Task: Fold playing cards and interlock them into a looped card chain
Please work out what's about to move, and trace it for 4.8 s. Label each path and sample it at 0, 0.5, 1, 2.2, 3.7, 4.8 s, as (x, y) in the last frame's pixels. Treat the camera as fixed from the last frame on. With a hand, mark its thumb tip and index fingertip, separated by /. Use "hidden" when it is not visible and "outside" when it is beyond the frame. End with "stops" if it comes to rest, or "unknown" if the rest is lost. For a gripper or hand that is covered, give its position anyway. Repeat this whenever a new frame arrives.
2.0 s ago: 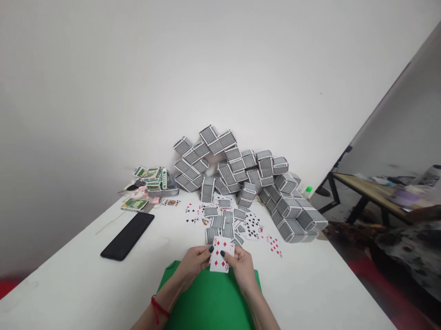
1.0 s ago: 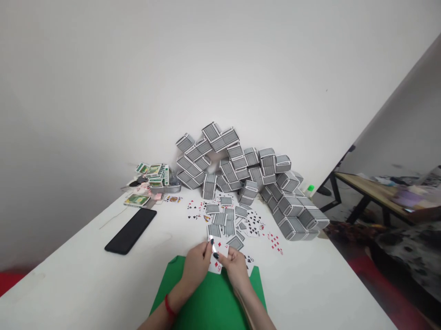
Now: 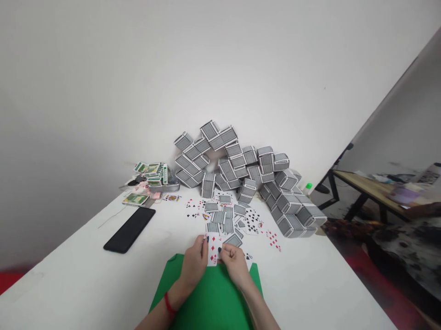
red diamond playing cards: (214, 249) (213, 248) (218, 256) (215, 264) (212, 263) (216, 251)
left hand: (205, 243)/(207, 245) (207, 238)/(205, 247) (215, 248)/(215, 254) (210, 251)/(210, 256) (215, 245)/(209, 256) (217, 248)/(217, 247)
right hand: (218, 249)/(216, 258) (223, 245)/(216, 255) (223, 247)/(228, 258) (223, 252)/(221, 255) (220, 250)/(215, 259) (225, 242)/(224, 253)

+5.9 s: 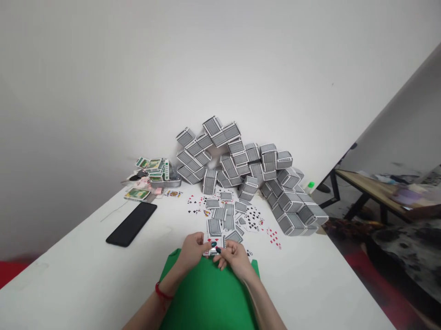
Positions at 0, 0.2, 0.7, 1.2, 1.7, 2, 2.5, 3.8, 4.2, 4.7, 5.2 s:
red diamond playing cards: (215, 246) (217, 241) (219, 244) (217, 243) (216, 246) (215, 249) (221, 239) (225, 256) (227, 261) (220, 241) (219, 242)
left hand: (216, 243)/(208, 247) (212, 236)/(217, 244) (216, 241)/(221, 247) (214, 237)/(218, 245) (213, 238)/(216, 247) (213, 239)/(213, 249) (217, 238)/(218, 248) (223, 251)/(216, 262) (222, 251)/(217, 263) (214, 239)/(215, 244) (213, 241)/(219, 233)
right hand: (219, 248)/(221, 253) (223, 246)/(224, 252) (219, 247)/(221, 252) (218, 247)/(220, 251) (216, 249)/(220, 255) (214, 253)/(218, 258) (222, 242)/(224, 252) (226, 242)/(226, 246) (227, 244)/(231, 249) (224, 243)/(223, 234) (226, 244)/(223, 234)

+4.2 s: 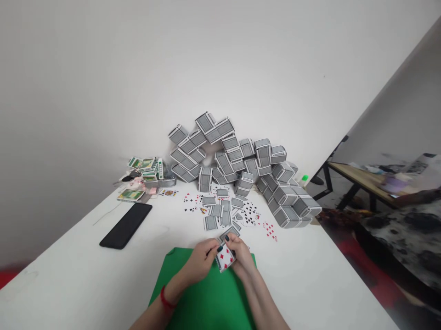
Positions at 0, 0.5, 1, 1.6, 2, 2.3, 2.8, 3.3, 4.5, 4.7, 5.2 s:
red diamond playing cards: (225, 257) (217, 237) (216, 238) (212, 239) (212, 237) (216, 232) (220, 240) (217, 237) (215, 241) (217, 239) (219, 239)
left hand: (219, 247)/(215, 259) (211, 236)/(212, 240) (210, 238)/(216, 230) (208, 232)/(211, 229) (195, 228)/(195, 226) (208, 237)/(207, 234) (216, 244)/(213, 231) (215, 250)/(213, 230) (212, 252)/(214, 231) stops
right hand: (224, 241)/(228, 245) (221, 239)/(220, 230) (223, 240)/(220, 230) (221, 240)/(209, 240) (221, 240)/(213, 237) (224, 237)/(225, 224) (221, 236)/(221, 224) (224, 234)/(226, 223) (218, 238)/(217, 232) (220, 237)/(220, 229) (222, 237)/(224, 227)

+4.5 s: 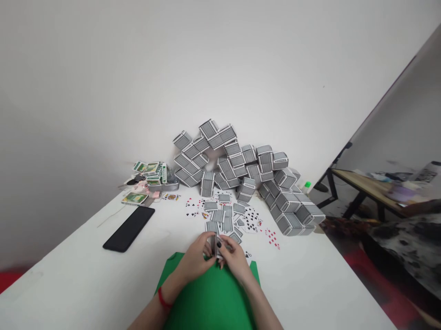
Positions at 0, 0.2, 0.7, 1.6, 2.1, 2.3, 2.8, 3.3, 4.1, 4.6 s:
left hand: (214, 258)/(216, 236) (213, 258)/(216, 237) (211, 258)/(218, 237) (213, 261)/(219, 238) (212, 244)/(217, 236) (213, 246)/(221, 251) (217, 263)/(220, 239) (219, 262)/(218, 236) (212, 257)/(217, 235) (210, 257)/(218, 237)
right hand: (220, 244)/(218, 238) (222, 243)/(222, 235) (224, 243)/(225, 233) (220, 246)/(218, 238) (220, 251)/(226, 227) (217, 265)/(221, 229) (221, 252)/(224, 231) (222, 250)/(225, 227) (223, 244)/(219, 240) (224, 248)/(223, 256)

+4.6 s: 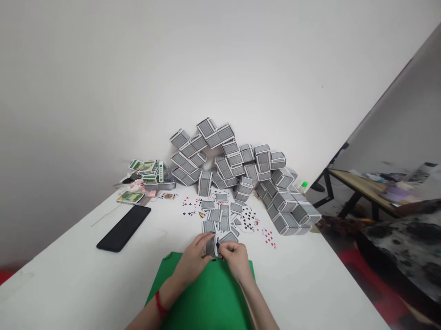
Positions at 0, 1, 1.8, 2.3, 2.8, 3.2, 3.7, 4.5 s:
red diamond playing cards: (213, 246) (213, 243) (211, 253) (208, 252) (198, 227) (196, 220) stops
black spades playing card: hidden hidden (238, 258) (238, 258) (236, 253) (234, 250) (224, 233) (216, 239)
left hand: (207, 256)/(215, 236) (209, 255)/(216, 234) (208, 242)/(209, 252) (205, 241)/(207, 250) (198, 234)/(196, 222) (197, 235)/(190, 220) (212, 248)/(215, 233) (215, 243)/(219, 237)
right hand: (220, 247)/(219, 256) (221, 240)/(218, 249) (216, 243)/(213, 258) (214, 244)/(208, 256) (226, 248)/(231, 231) (235, 259)/(240, 248) (232, 246)/(230, 248) (231, 244)/(229, 249)

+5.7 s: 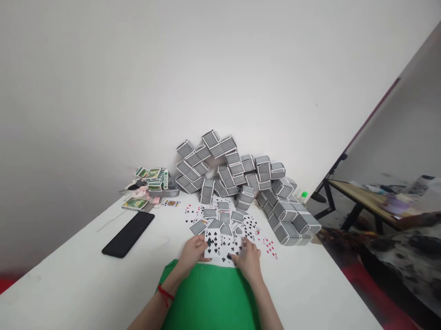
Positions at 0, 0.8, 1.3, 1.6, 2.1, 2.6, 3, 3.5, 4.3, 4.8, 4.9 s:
black spades playing card: (212, 244) (212, 260) (213, 258) (219, 259) (214, 253) (218, 255) (210, 243) (214, 250) (215, 251) stops
black clubs playing card: (232, 252) (216, 251) (216, 253) (218, 250) (226, 241) (219, 252) (212, 242) (213, 256) (214, 249) stops
left hand: (212, 243)/(207, 244) (212, 243)/(213, 248) (212, 248)/(214, 247) (216, 255)/(217, 242) (216, 255)/(219, 247) (220, 278)/(226, 248) (210, 242)/(210, 234) (208, 246)/(207, 243) (210, 248)/(205, 264) (212, 250)/(209, 260) (212, 251)/(211, 256)
right hand: (233, 254)/(243, 240) (227, 264)/(219, 268) (219, 255)/(221, 253) (226, 247)/(224, 255) (233, 244)/(227, 247) (229, 249)/(228, 247) (217, 251)/(216, 247) (220, 253)/(218, 249) stops

